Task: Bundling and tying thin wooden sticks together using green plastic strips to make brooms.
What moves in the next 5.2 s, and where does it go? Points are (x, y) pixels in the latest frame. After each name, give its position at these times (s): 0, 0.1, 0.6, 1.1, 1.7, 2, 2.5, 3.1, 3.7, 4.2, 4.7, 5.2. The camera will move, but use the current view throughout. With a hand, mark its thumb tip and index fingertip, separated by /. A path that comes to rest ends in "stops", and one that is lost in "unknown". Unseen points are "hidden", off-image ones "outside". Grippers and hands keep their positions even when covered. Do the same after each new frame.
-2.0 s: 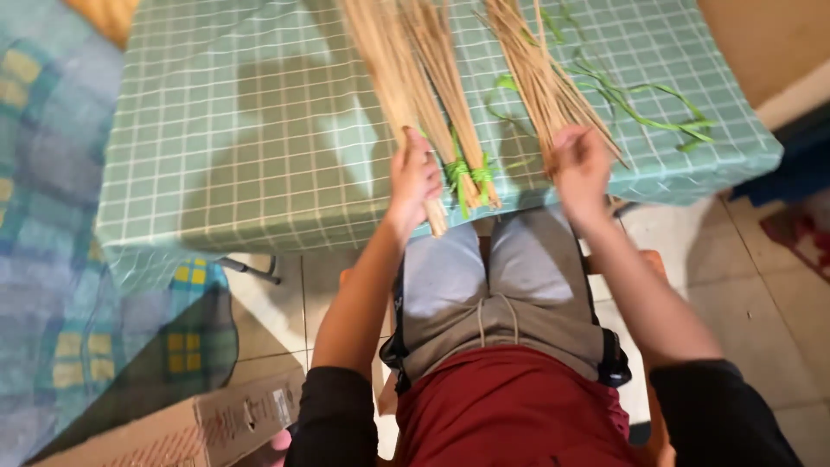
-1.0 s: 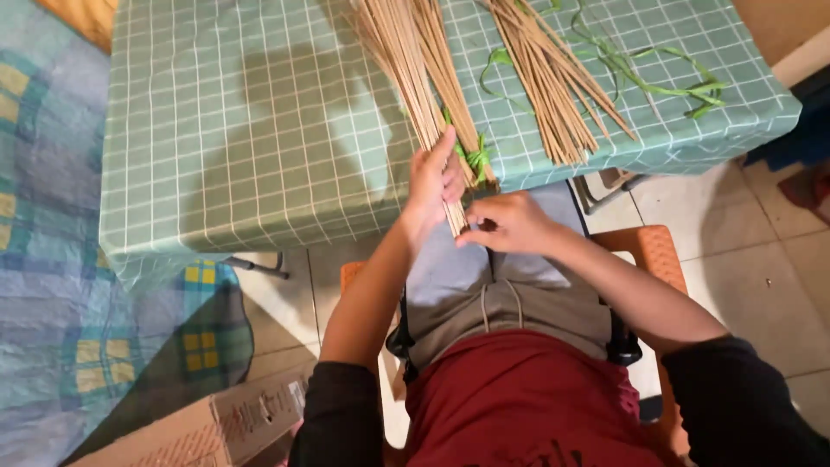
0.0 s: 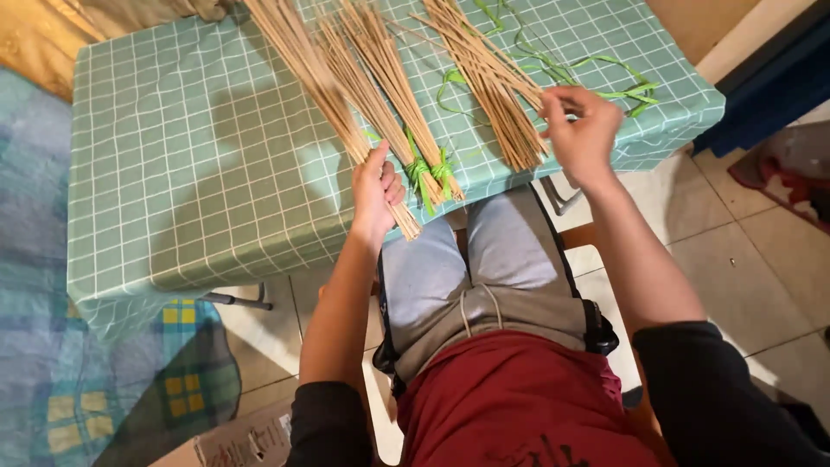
bundle of thin wooden sticks: (331, 104) (333, 104) (352, 104) (345, 103) (286, 119) (285, 128) (313, 129) (372, 110) (375, 100) (394, 94) (337, 110) (365, 117)
left hand: (387, 144)/(380, 171) (386, 143)/(383, 171) (388, 136)/(397, 158) (387, 136)/(401, 158) (326, 141)/(363, 175) (335, 142)/(364, 177) (393, 154)/(387, 182) (424, 152)/(425, 185) (434, 158)/(424, 185) (444, 160)/(433, 168) (387, 144)/(387, 177) (400, 143)/(398, 178)
right hand: (545, 95)/(539, 93) (560, 76)/(554, 77) (431, 191)/(429, 193) (407, 219)/(406, 211) (446, 180)/(438, 188) (469, 189)/(441, 188) (415, 232)/(419, 197) (436, 241)/(434, 213) (426, 242)/(426, 205) (420, 244)/(423, 201) (412, 250)/(407, 242) (396, 245)/(408, 260)

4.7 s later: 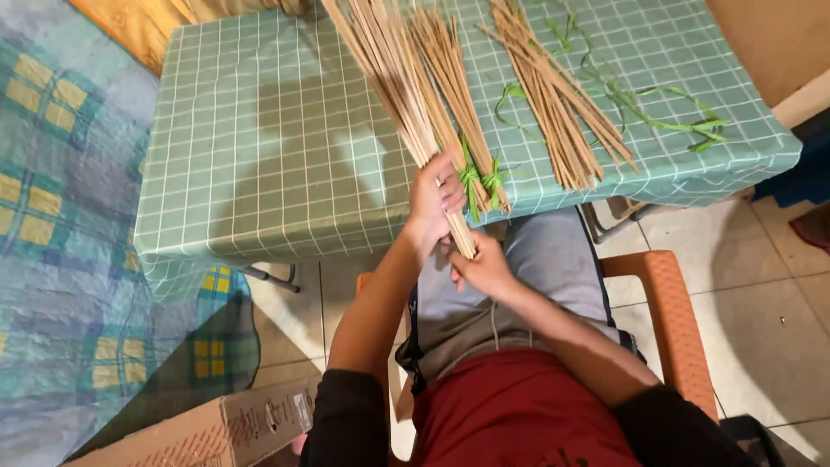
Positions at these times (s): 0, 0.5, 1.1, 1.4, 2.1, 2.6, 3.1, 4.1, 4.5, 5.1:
bundle of thin wooden sticks: (405, 110) (430, 119) (374, 110) (385, 113) (406, 126) (409, 134) (395, 127) (384, 126) (399, 128) (466, 115)
left hand: (448, 148)/(442, 179) (461, 149)/(453, 181) (410, 138)/(408, 166) (420, 135)/(417, 172) (440, 141)/(434, 183) (435, 150)/(431, 182) (428, 142)/(442, 175) (418, 138)/(419, 164) (417, 136)/(428, 152) (484, 165)/(490, 197)
right hand: (452, 254)/(448, 246) (439, 247)/(448, 263) (431, 265)/(432, 261) (432, 271)/(441, 271) (438, 268)/(431, 258) (437, 296)/(422, 282) (452, 249)/(451, 235) (452, 260)/(450, 255) (441, 284)/(438, 274) (444, 228)/(456, 233)

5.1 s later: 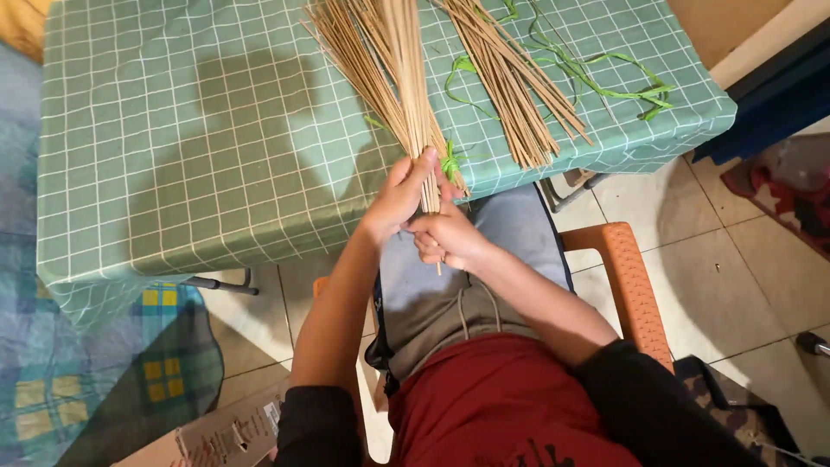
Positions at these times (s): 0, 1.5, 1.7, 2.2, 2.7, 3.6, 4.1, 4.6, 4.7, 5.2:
bundle of thin wooden sticks: (411, 93) (356, 98) (345, 101) (278, 115) (310, 117) (269, 128) (295, 115) (310, 96) (314, 95) (287, 75)
left hand: (436, 148)/(447, 182) (376, 120)/(393, 155) (385, 122)/(390, 158) (320, 121)/(341, 155) (389, 140)/(387, 173) (346, 129)/(346, 165) (370, 124)/(372, 159) (377, 125)/(379, 166) stops
right hand: (401, 220)/(414, 225) (441, 176)/(436, 182) (412, 205)/(407, 196) (449, 200)/(437, 193) (471, 186)/(438, 177) (429, 246)/(430, 231) (432, 213)/(439, 218) (423, 232)/(436, 207) (426, 234)/(435, 208) (485, 116)/(486, 114)

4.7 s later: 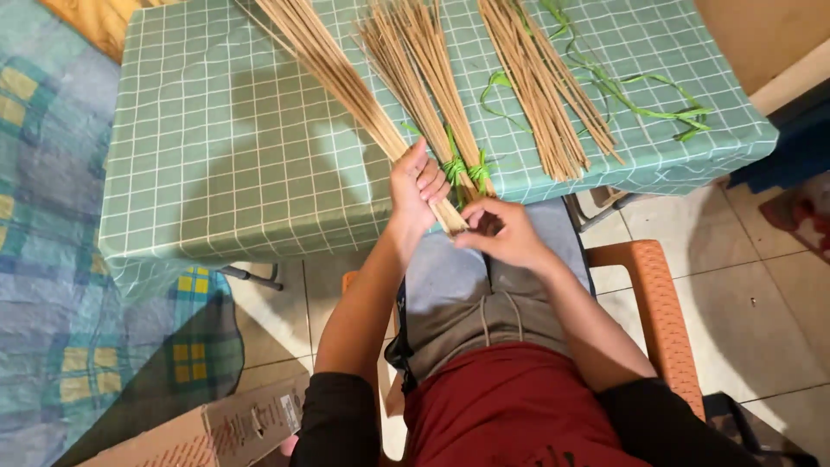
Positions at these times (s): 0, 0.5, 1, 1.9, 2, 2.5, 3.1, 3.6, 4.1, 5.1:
bundle of thin wooden sticks: (361, 104) (338, 85) (333, 86) (314, 118) (312, 114) (328, 116) (373, 119) (413, 118) (415, 120) (400, 119)
green plastic strip: (498, 79) (498, 79) (497, 85) (510, 72) (512, 69) (528, 128) (512, 106) (519, 116) (501, 134) (516, 124)
left hand: (419, 137)/(415, 174) (417, 139)/(411, 172) (414, 139)/(409, 173) (384, 138)/(381, 168) (382, 138)/(378, 169) (391, 138)/(386, 167) (431, 145)/(418, 177) (449, 156)/(453, 170) (459, 157)/(451, 160) (444, 150)/(429, 169)
right hand: (452, 241)/(463, 216) (515, 133)/(517, 131) (513, 133)/(515, 132) unknown

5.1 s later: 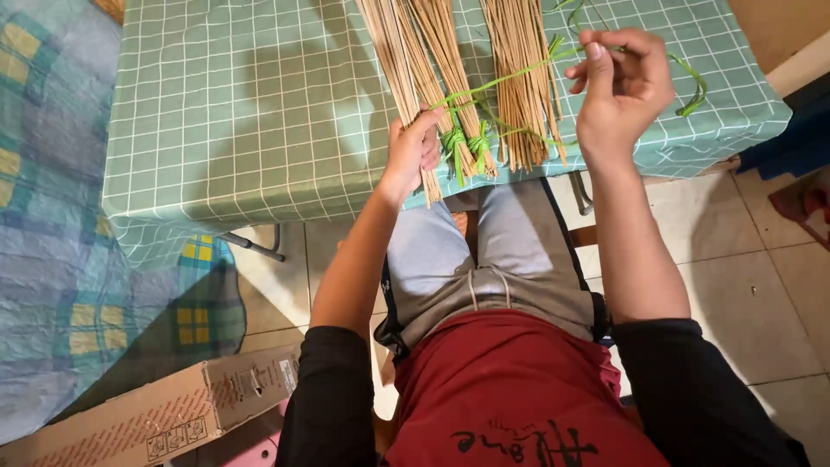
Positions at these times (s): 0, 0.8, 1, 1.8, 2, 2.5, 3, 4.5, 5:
bundle of thin wooden sticks: (398, 75) (398, 78) (406, 76) (417, 73) (389, 72) (338, 74) (400, 77) (399, 70) (306, 75)
green plastic strip: (512, 74) (518, 74) (518, 75) (542, 62) (546, 59) (548, 85) (550, 118) (527, 217) (524, 222)
left hand: (443, 109)/(427, 129) (442, 111)/(431, 115) (447, 115)/(436, 121) (450, 114)/(439, 118) (436, 105)/(426, 108) (395, 97)/(381, 116) (439, 116)/(434, 127) (445, 123)/(436, 134) (371, 88)/(373, 123)
right hand: (598, 40)/(606, 43) (605, 41)/(614, 40) (610, 38)/(618, 39) (657, 16)/(671, 16) (704, 2)/(713, 15) (678, 52)/(689, 35) (448, 125)/(444, 103) (455, 159)/(443, 158) (435, 235)/(436, 228)

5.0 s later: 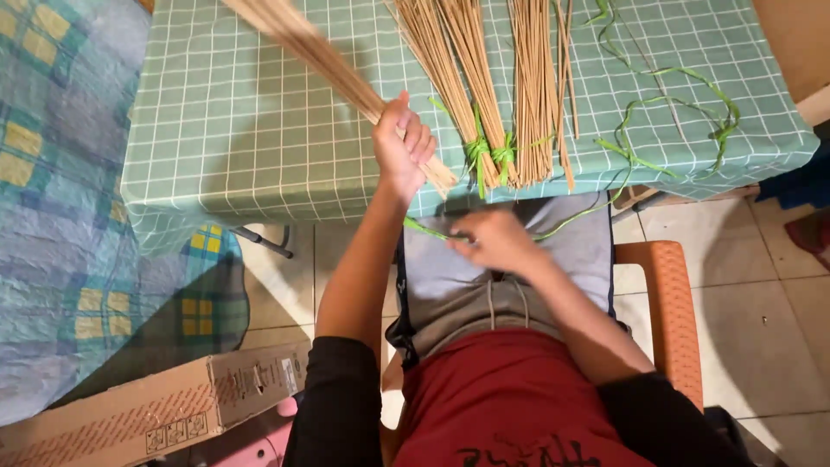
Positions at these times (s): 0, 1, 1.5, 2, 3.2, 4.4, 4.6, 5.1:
bundle of thin wooden sticks: (340, 75) (338, 133) (312, 110) (312, 115) (351, 114) (366, 77) (345, 116) (352, 91)
green plastic strip: (545, 236) (568, 185) (587, 175) (499, 150) (492, 147) (498, 174) (483, 153) (497, 168)
left hand: (402, 93)/(402, 127) (456, 105)/(481, 127) (454, 115)/(468, 135) (454, 119)/(465, 132) (457, 116)/(472, 128) (477, 144)/(482, 144) (458, 120)/(463, 126) (478, 134)/(477, 144)
right hand: (453, 243)/(454, 236) (488, 151)/(482, 168) (506, 154)/(502, 153) (504, 146)/(498, 144) (496, 194)/(491, 190) (523, 154)/(516, 154) (500, 209)/(494, 198) (511, 174)/(525, 175)

